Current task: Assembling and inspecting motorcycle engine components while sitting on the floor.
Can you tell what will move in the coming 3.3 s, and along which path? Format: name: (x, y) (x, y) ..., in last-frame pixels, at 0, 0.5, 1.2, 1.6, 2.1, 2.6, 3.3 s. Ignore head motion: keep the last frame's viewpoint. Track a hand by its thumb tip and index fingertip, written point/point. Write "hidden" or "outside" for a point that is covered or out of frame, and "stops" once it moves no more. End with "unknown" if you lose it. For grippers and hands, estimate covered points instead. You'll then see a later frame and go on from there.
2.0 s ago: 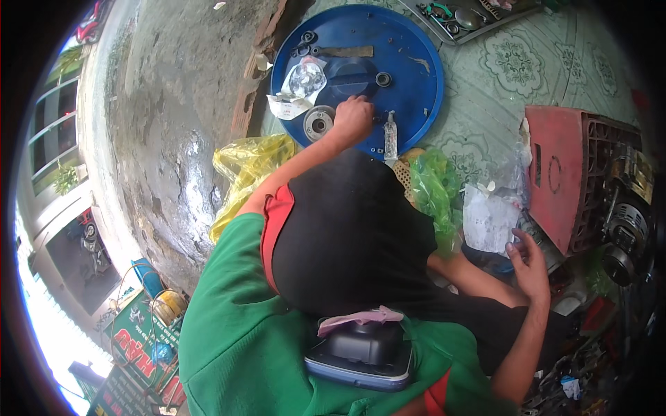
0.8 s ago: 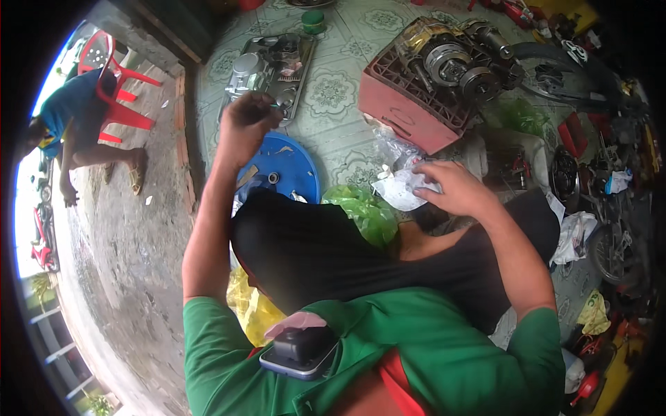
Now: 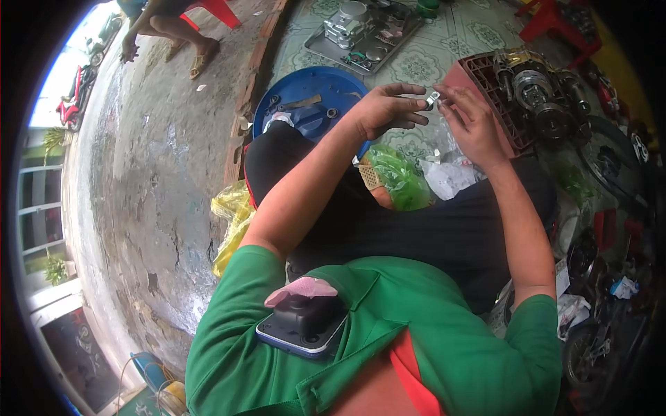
small shiny metal clip: (433, 100) (444, 111) (440, 119) (409, 106) hidden hidden hidden
left hand: (421, 100)/(422, 92) (440, 116)/(439, 111) (435, 121)/(431, 119) (404, 113)/(400, 111) (342, 98)/(334, 98) (300, 31)/(295, 39) (362, 17)/(378, 18)
right hand: (446, 107)/(439, 88) (455, 115)/(455, 110) (562, 100)/(568, 112) (565, 96)/(574, 106) (580, 103)/(584, 104) (575, 102)/(575, 103) (367, 66)/(374, 38)

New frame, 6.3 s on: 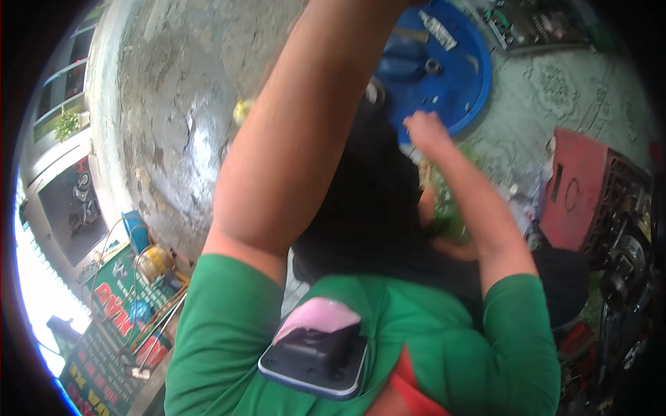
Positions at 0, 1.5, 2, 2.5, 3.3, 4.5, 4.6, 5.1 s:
round metal rotor cup: (374, 94) (374, 94) (374, 94) (369, 94) (361, 96) (429, 27) (442, 11) outside
right hand: (412, 126)/(411, 125) (452, 69)/(453, 64) (468, 80)/(470, 76) (452, 44)/(460, 44) (557, 272)/(560, 268) (555, 270)/(557, 267) (553, 271)/(556, 268) (544, 292)/(546, 288)

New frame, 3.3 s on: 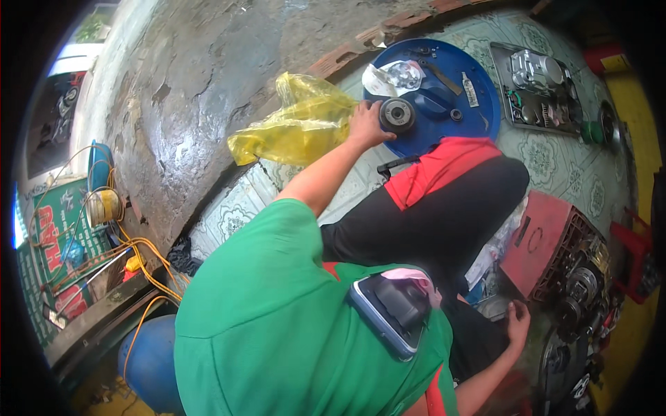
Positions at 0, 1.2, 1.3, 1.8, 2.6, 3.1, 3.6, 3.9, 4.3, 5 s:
round metal rotor cup: (396, 115) (471, 87) (478, 80) (501, 59) (502, 53) stops
left hand: (395, 137)/(381, 105) (465, 72)/(473, 85) (471, 59)/(470, 72) (486, 42)/(478, 48) (458, 105)/(461, 92) (449, 60)/(436, 63) (589, 144)/(582, 136) (515, 244)/(530, 231) (518, 256)/(533, 237) (520, 265)/(534, 249)
right hand: (513, 303)/(515, 302) (511, 303)/(512, 302) (509, 304)/(511, 303) (500, 320)/(502, 318) (489, 334)/(493, 334) (511, 331)/(521, 326) (507, 309)/(514, 306) (494, 324)/(493, 325) stops

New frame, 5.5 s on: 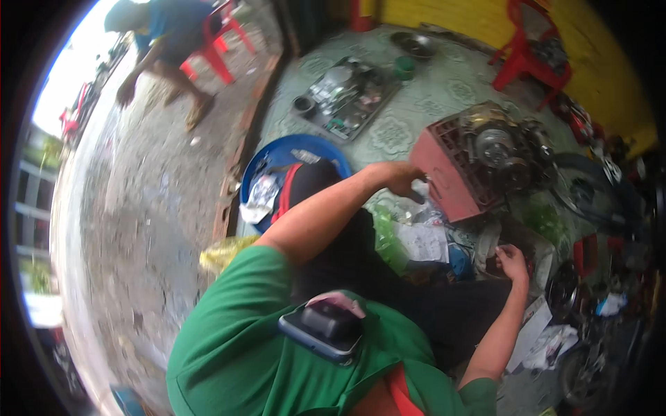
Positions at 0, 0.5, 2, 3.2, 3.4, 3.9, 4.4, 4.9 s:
large round blue plastic lid: (287, 175) (287, 175) (283, 200) (334, 175) (339, 178) (323, 191) (316, 201) (296, 216)
flattened silver sealant tube: (305, 156) (305, 156) (305, 156) hidden hidden (528, 283) hidden hidden
white and clear plastic parts packet: (260, 199) (260, 199) (260, 199) (260, 199) (260, 199) (260, 199) (260, 199) (269, 216)
left hand: (422, 206)/(428, 182) (433, 195)/(430, 174) (287, 250)/(279, 253) (340, 201)/(343, 187) (341, 212)/(348, 196) (334, 262)/(344, 251) (314, 260)/(312, 273) (276, 229)/(266, 221)
right hand: (497, 248)/(497, 250) (500, 248)/(500, 251) (490, 267)/(492, 272) (405, 224)/(408, 207) (389, 222)/(390, 218) (525, 288)/(525, 283) (473, 302)/(473, 302) (472, 292)/(475, 290)

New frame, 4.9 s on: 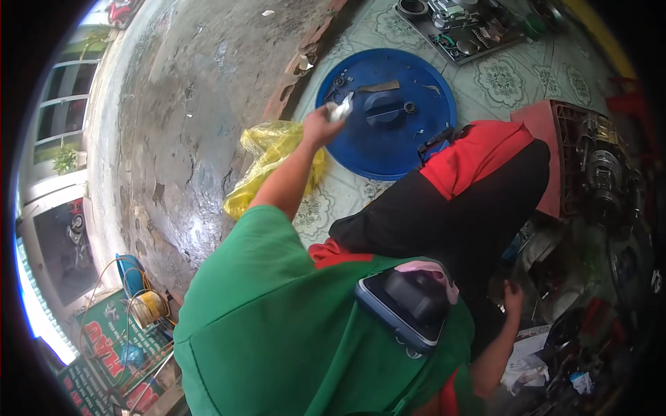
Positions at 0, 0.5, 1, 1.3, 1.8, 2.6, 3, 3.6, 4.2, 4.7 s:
large round blue plastic lid: (385, 112) (385, 112) (385, 112) (385, 112) (385, 112) (406, 103) (404, 109) (410, 110) (456, 73) (514, 49)
white and clear plastic parts packet: (340, 108) (353, 64) (600, 174) (556, 299) hidden hidden hidden hidden hidden hidden
flat metal blade: (379, 87) (379, 87) (379, 87) (379, 87) (379, 87) (379, 87) (379, 87) (400, 86) (444, 41) (495, 14)
small metal ring nut: (410, 107) (410, 107) (410, 107) (410, 107) (410, 107) (410, 107) (410, 107) (439, 101) (489, 65) (549, 39)
left hand: (344, 125)/(335, 113) (320, 51)/(346, 50) (612, 216)/(601, 206) (618, 249)/(617, 239) (442, 49)/(437, 67) (380, 156)/(388, 170) (372, 162)/(372, 171) (369, 146)/(373, 154) (405, 104)/(411, 116) (476, 93)/(479, 101)
right hand: (505, 282)/(508, 282) (529, 268)/(535, 263) (589, 195)/(629, 209) (550, 325)/(562, 318) (537, 352)/(538, 349) (550, 295)/(545, 300) (545, 297)/(542, 300) (545, 302)/(543, 304) (544, 310)/(539, 311) (557, 302)/(553, 303)

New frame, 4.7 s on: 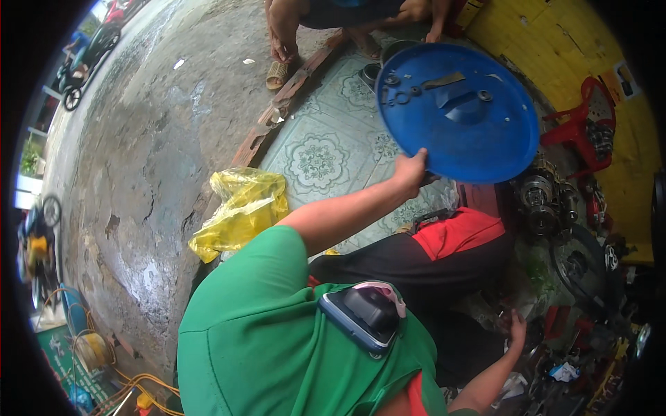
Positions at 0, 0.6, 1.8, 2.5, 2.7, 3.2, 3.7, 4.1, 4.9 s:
large round blue plastic lid: (458, 109) (422, 119) (405, 100) (628, 191) (602, 286) outside outside outside hidden
flat metal blade: (443, 80) (398, 102) hidden hidden hidden hidden hidden hidden hidden
small metal ring nut: (485, 96) (425, 92) hidden hidden hidden hidden hidden hidden hidden
left hand: (424, 147)/(426, 154) (401, 169)/(409, 174) (370, 161)/(377, 168) (568, 191)/(567, 173) (525, 206)/(529, 174) (468, 141)/(454, 139) (445, 161)/(457, 159) (445, 152)/(442, 151) (443, 165)/(443, 158)
right hand: (515, 308)/(510, 311) (501, 340)/(495, 343) (510, 306)/(508, 310) (585, 288)/(584, 266) (552, 352)/(557, 344) outside (545, 351)/(540, 339) (514, 256)/(516, 255) (517, 277)/(513, 280)

